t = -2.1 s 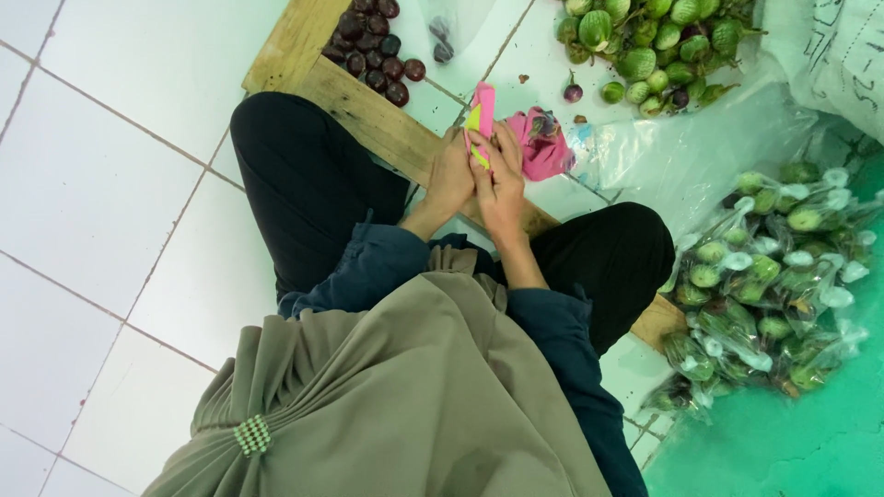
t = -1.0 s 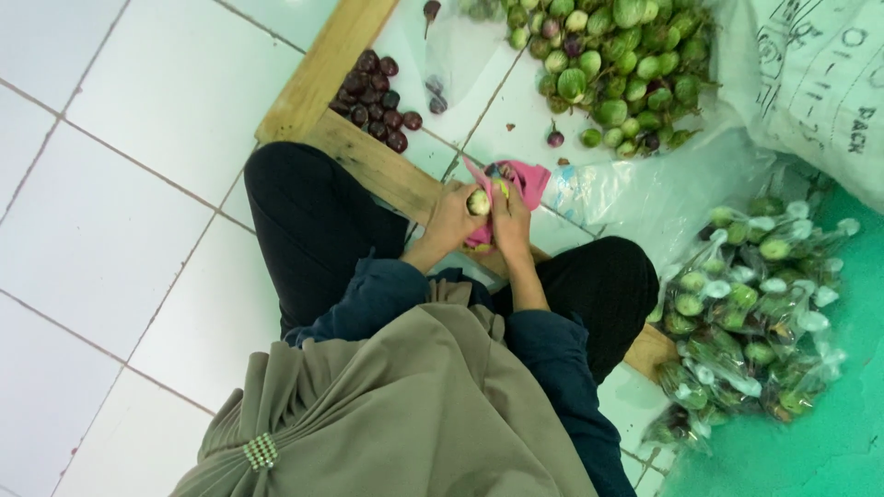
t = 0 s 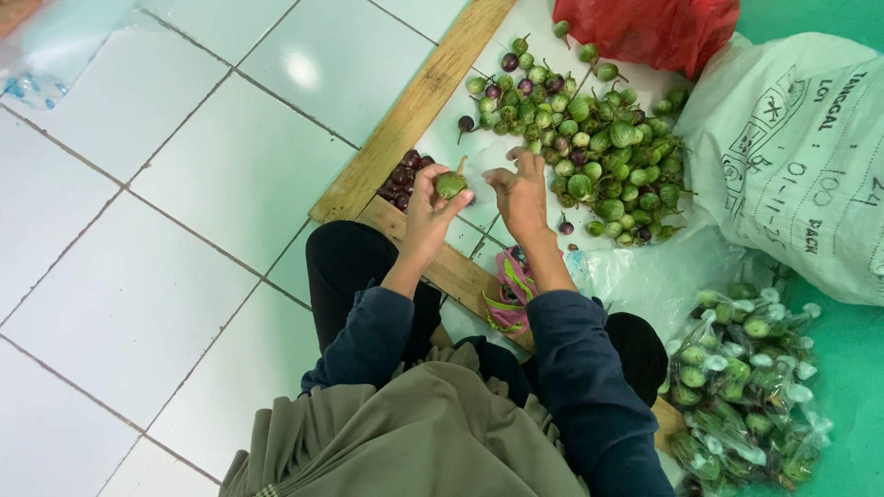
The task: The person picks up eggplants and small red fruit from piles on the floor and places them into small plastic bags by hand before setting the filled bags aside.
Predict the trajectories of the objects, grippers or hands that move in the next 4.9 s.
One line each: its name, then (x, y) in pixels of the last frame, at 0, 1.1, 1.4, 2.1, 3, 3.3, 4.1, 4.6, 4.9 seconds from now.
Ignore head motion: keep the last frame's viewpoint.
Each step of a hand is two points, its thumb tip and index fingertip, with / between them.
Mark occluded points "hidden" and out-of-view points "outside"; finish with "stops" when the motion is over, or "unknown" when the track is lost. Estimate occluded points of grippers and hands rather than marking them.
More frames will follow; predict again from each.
pink and yellow cloth: (511, 293) (511, 293) (511, 293) (511, 293) (528, 279) (540, 274) (514, 314) stops
round green eggplant: (449, 184) (481, 197) (483, 196) (494, 196) hidden hidden (461, 205) stops
small clear plastic bag: (479, 186) (496, 221) (496, 220) (498, 195) (483, 194) (478, 193) (466, 191) stops
left hand: (471, 192)/(447, 171) (498, 206)/(481, 179) (502, 204)/(484, 177) (474, 195)/(497, 167) (504, 201)/(493, 188) (551, 189)/(553, 175) (619, 194)/(629, 187) (624, 189)/(642, 173) (637, 190)/(646, 165)
right hand: (489, 178)/(489, 176) (495, 217)/(493, 204) (504, 219)/(498, 198) (514, 205)/(516, 194) (530, 274)/(530, 283) (517, 289)/(526, 263) (515, 281)/(523, 291) (521, 283)/(526, 287) (516, 289)/(518, 288)

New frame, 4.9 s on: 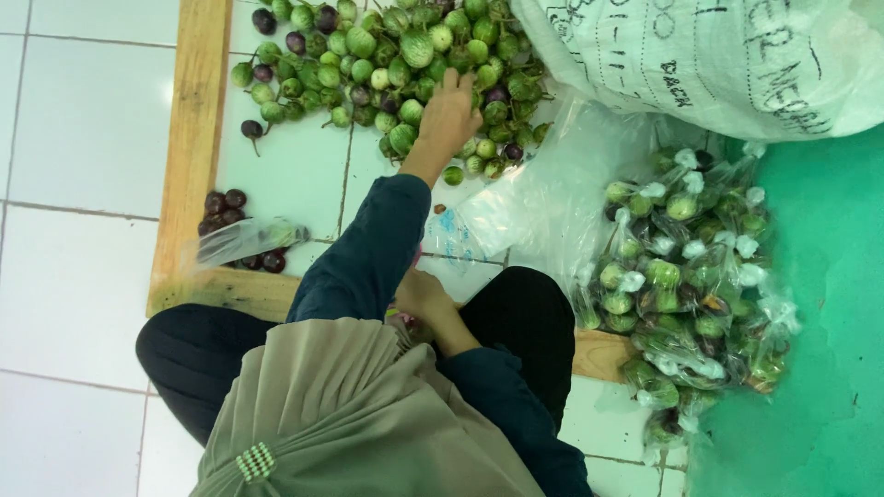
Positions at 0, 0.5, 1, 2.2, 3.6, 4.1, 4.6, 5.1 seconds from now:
pink and yellow cloth: (403, 318) (384, 277) (337, 290) (352, 276) (342, 309) (334, 308) (354, 299) (360, 279)
round green striped eggplant: hidden (346, 251) (365, 286) (377, 294) (303, 297) (288, 294) (349, 302) (347, 284)
left hand: (476, 114)/(468, 78) (342, 254)/(346, 239) (374, 277)/(380, 267) (379, 299)/(379, 279) (323, 279)/(321, 279) (308, 275)/(307, 282) (343, 284)/(359, 277) (354, 288)/(347, 262)
right hand: (390, 297)/(399, 290) (391, 290)/(396, 282) (358, 304)/(366, 292) (378, 274)/(379, 260) (363, 289)/(361, 288) (335, 337)/(346, 330) (381, 281)/(379, 275) (368, 291)/(359, 280)

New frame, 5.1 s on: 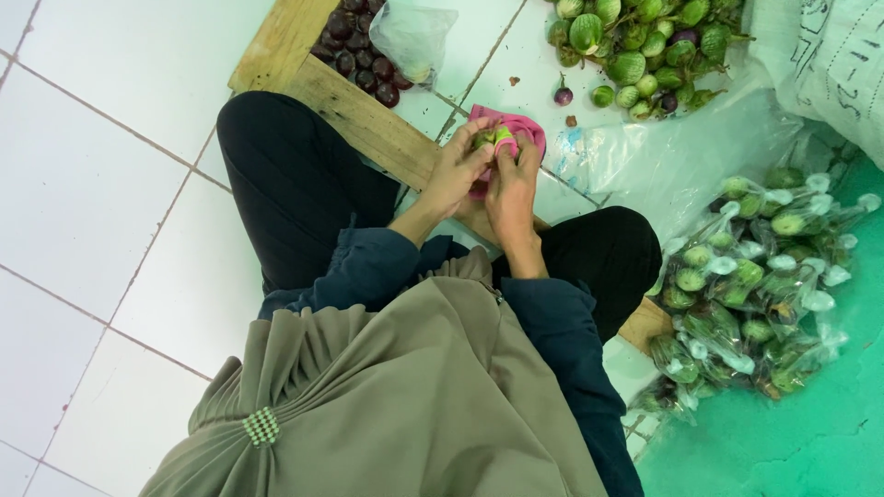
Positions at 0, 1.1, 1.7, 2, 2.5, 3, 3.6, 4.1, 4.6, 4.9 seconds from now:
right hand: (499, 157)/(497, 142) (504, 158)/(499, 141) (505, 157)/(490, 150) (494, 162)/(476, 159) (502, 160)/(487, 149) (508, 157)/(493, 145) (501, 158)/(486, 148) (504, 157)/(498, 141) (498, 161)/(481, 153) (512, 155)/(502, 137)

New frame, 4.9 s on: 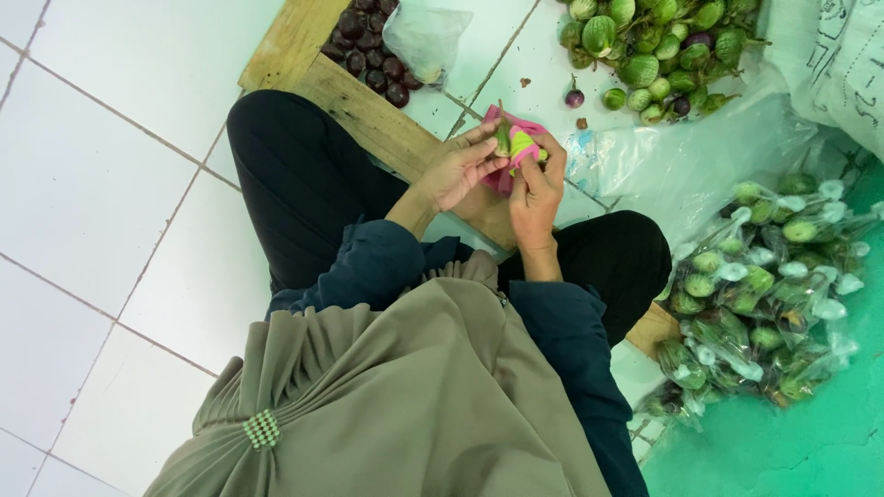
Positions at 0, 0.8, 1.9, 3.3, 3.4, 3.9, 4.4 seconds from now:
round green striped eggplant: (501, 138) (497, 128) (502, 136) (489, 134) (491, 138) (491, 146) (493, 162)
left hand: (496, 138)/(501, 119) (495, 131)/(494, 110) (504, 141)/(508, 112) (477, 119)/(485, 138) (480, 119)/(484, 139) (490, 135)/(487, 141) (501, 171)/(506, 146)
right hand: (524, 157)/(514, 140) (517, 163)/(509, 143) (527, 154)/(529, 128) (520, 155)/(510, 137) (504, 160)/(493, 145) (512, 158)/(504, 140) (508, 154)/(498, 162)

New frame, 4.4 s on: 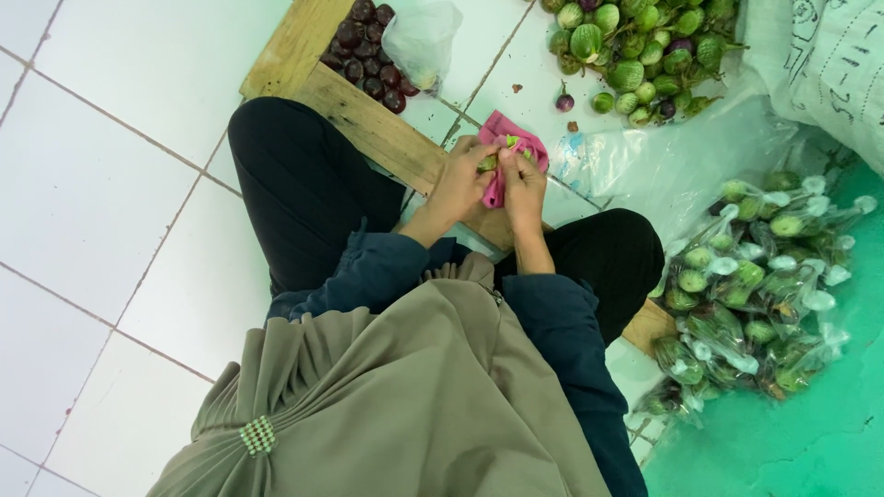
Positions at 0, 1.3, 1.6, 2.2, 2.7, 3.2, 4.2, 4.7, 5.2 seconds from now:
pink and yellow cloth: (511, 152) (507, 175) (474, 169) stops
round green striped eggplant: (488, 162) (474, 174) (434, 146) (421, 56) (419, 41) (396, 12) (385, 53) (397, 91) hidden
small clear plastic bag: (421, 43) (421, 43) (421, 43) (421, 43) (427, 41) outside outside (446, 10) (455, 110)
left hand: (496, 170)/(500, 145) (480, 182)/(481, 156) (444, 153)/(442, 123) (373, 30)/(364, 3) (404, 21)/(398, 32) outside (447, 29)/(458, 47) (444, 45)/(452, 88) (444, 120)/(432, 154)
right hand: (502, 152)/(492, 160) (531, 168)/(533, 181) (488, 144)/(499, 143) (450, 43)/(443, 43) (425, 27)/(435, 32) outside outside outside (473, 9)/outside

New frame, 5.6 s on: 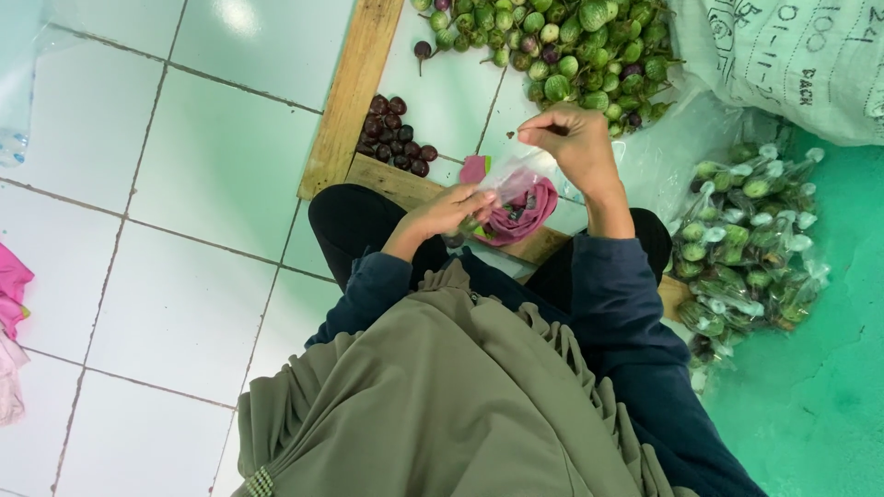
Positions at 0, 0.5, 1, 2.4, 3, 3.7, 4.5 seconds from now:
round green striped eggplant: hidden hidden hidden (468, 246) (456, 246) (461, 236) (450, 236)
small clear plastic bag: (503, 185) (502, 188) (502, 183) (495, 208) (489, 200) (494, 201) (468, 231)
left hand: (495, 193)/(485, 219) (499, 196)/(493, 221) (494, 193)/(495, 214) (492, 204)/(504, 220) (489, 208)/(486, 230) (492, 198)/(490, 217) (488, 212)/(481, 229)
right hand: (518, 136)/(522, 128) (511, 167)/(517, 162) (520, 166)/(530, 143) (491, 195)/(496, 191) (555, 161)/(559, 135) (534, 163)/(537, 163) (490, 230)/(491, 234)

